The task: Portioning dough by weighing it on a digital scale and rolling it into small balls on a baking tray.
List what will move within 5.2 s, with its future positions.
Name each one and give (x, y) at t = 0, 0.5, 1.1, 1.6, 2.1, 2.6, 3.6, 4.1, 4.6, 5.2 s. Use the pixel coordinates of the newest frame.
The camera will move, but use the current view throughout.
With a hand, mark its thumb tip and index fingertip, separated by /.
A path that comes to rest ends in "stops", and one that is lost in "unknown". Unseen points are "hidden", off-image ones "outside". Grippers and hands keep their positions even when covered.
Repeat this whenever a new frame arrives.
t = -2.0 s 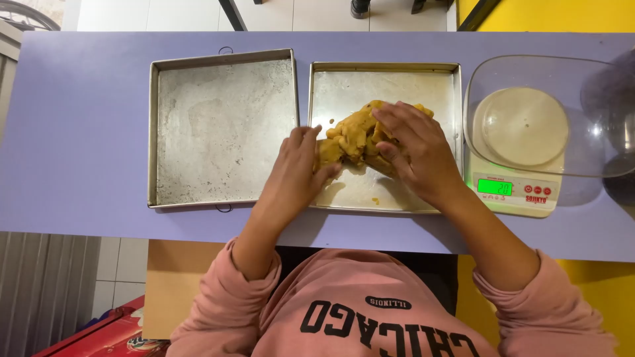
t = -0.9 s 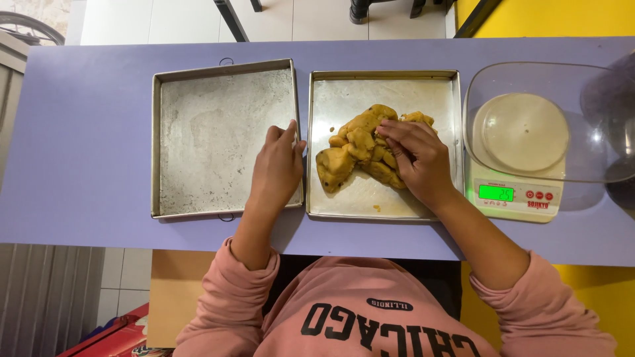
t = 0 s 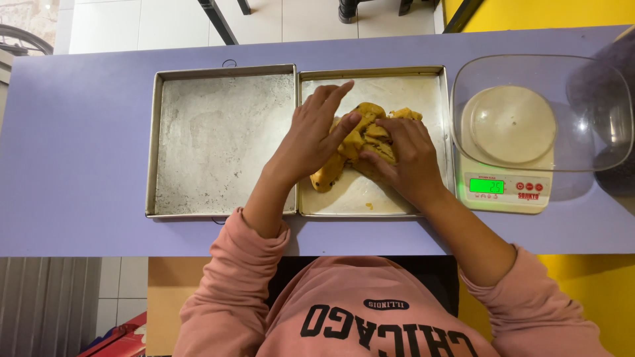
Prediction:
rounded lump of yellow dough: hidden hidden hidden hidden hidden hidden hidden (386, 98) (399, 113) (399, 119)
left hand: (359, 115)/(351, 85) (369, 128)/(364, 97) (362, 127)/(363, 99) (362, 126)/(361, 100) (360, 128)/(361, 100) (358, 121)/(360, 89) (359, 123)/(367, 98) (355, 100)/(356, 69) (327, 104)/(357, 77) (329, 102)/(363, 85)
right hand: (364, 149)/(377, 122) (444, 208)/(442, 187) (560, 204)/(561, 192) (545, 198)/(562, 183) (542, 201)/(560, 185) (409, 191)/(413, 175) (411, 141)/(393, 128) (390, 101)/(379, 87) (411, 74)/(403, 104) (417, 74)/(393, 102)

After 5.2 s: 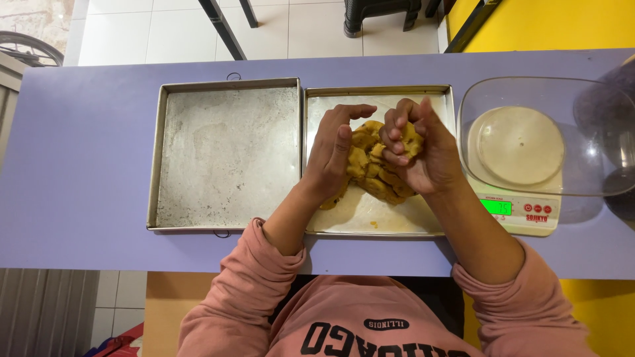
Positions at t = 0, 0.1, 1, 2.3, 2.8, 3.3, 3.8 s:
rounded lump of yellow dough: (409, 141) (415, 144) (401, 124) hidden (417, 116) (412, 115) (407, 113)
right hand: (429, 97)/(403, 124) (435, 94)/(411, 134) (415, 105)/(393, 97) (453, 97)/(436, 150) (434, 92)/(403, 94) (461, 91)/(440, 149) (422, 99)/(398, 98)

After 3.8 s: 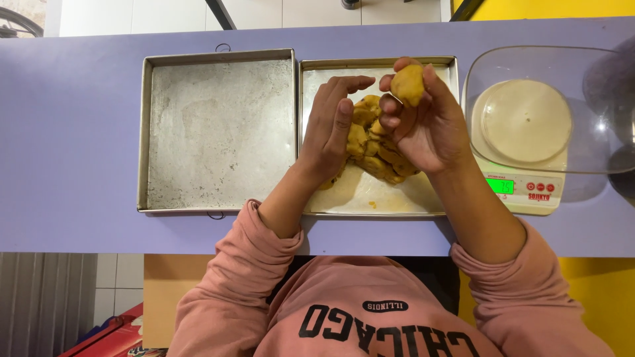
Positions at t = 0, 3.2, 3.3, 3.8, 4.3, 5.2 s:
rounded lump of yellow dough: (409, 85) (421, 105) (431, 106) (394, 82) (371, 96) (408, 80)
left hand: (344, 100)/(371, 86) (325, 135)/(326, 129) (336, 90)/(342, 71) (375, 96)/(389, 63) (380, 103)/(377, 83) (366, 89)/(373, 77)
right hand: (426, 69)/(400, 69) (435, 66)/(420, 79) (461, 58)/(429, 102) (396, 95)/(398, 74) (372, 101)/(370, 83) (406, 79)/(403, 63)

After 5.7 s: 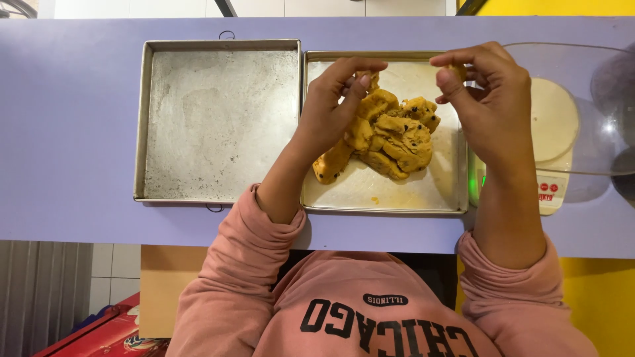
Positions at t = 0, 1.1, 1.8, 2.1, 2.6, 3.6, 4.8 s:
rounded lump of yellow dough: (453, 72) (582, 103) (617, 142) (589, 223) (568, 218) (564, 225) (533, 222)
left hand: (365, 75)/(382, 65) (370, 78)/(371, 62) (365, 76)/(366, 62) (363, 76)/(364, 62) stops
right hand: (438, 68)/(436, 59) (560, 105)/(574, 89) (599, 147)/(613, 133) (581, 220)/(575, 199) (567, 220)/(575, 191) (560, 228)/(587, 189) (525, 225)/(540, 188)

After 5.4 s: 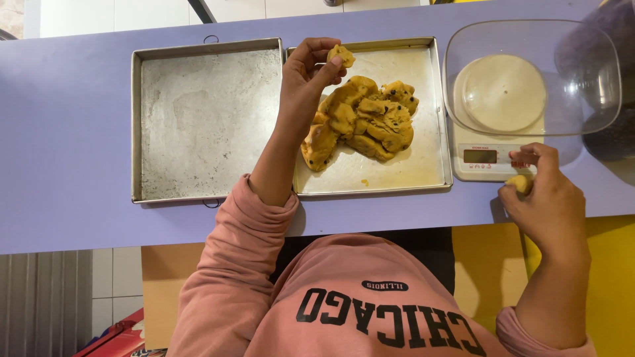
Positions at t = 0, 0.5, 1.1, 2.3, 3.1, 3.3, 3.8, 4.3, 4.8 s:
rounded lump of yellow dough: (520, 184) (561, 161) (551, 164) (537, 156) (559, 153) (548, 148) (607, 136) (571, 116) (522, 90)
small piece of yellow dough: (340, 57) (340, 55) (340, 55) (335, 62) (335, 63) (335, 63) (336, 65) (364, 80) (363, 75)
left hand: (339, 58)/(339, 47) (339, 59)/(338, 46) (339, 58)/(338, 46) (343, 62)/(340, 51) (342, 58)/(341, 52) (342, 58)/(341, 51) (344, 59)/(342, 53) (369, 81)/(369, 67) (362, 77)/(358, 58)
right hand: (509, 190)/(523, 154) (549, 161)/(564, 149) (542, 153)/(552, 153) (527, 152)/(535, 152) (546, 142)/(555, 147) (559, 140)/(563, 147) (587, 117)/(581, 118) (502, 77)/(523, 46) (359, 88)/(361, 57)

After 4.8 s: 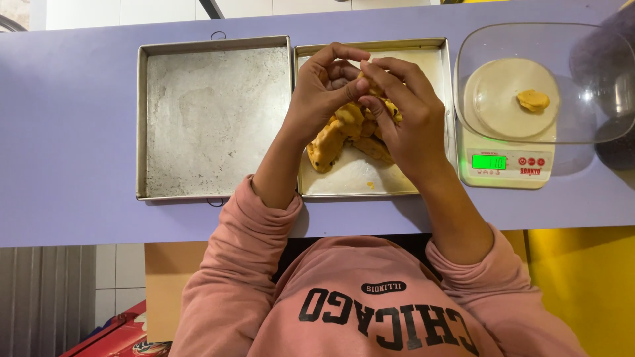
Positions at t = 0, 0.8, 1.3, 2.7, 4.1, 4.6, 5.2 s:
small piece of yellow dough: (369, 79) (365, 96) (359, 67) (372, 92) (371, 86) (375, 91) (375, 92)
small dough chunk with chocolate chip: hidden (401, 84) hidden (522, 121) stops
left hand: (369, 82)/(365, 62) (367, 95)/(359, 86) (360, 75)/(361, 57) (373, 100)/(368, 78) (371, 91)/(364, 64) (376, 96)/(368, 69) (375, 97)/(368, 70)
right hand: (365, 93)/(368, 62) (407, 86)/(409, 73) (554, 94)/(564, 71) (381, 95)/(374, 90) (377, 93)/(374, 78) (376, 97)/(377, 85) (376, 97)/(379, 88)

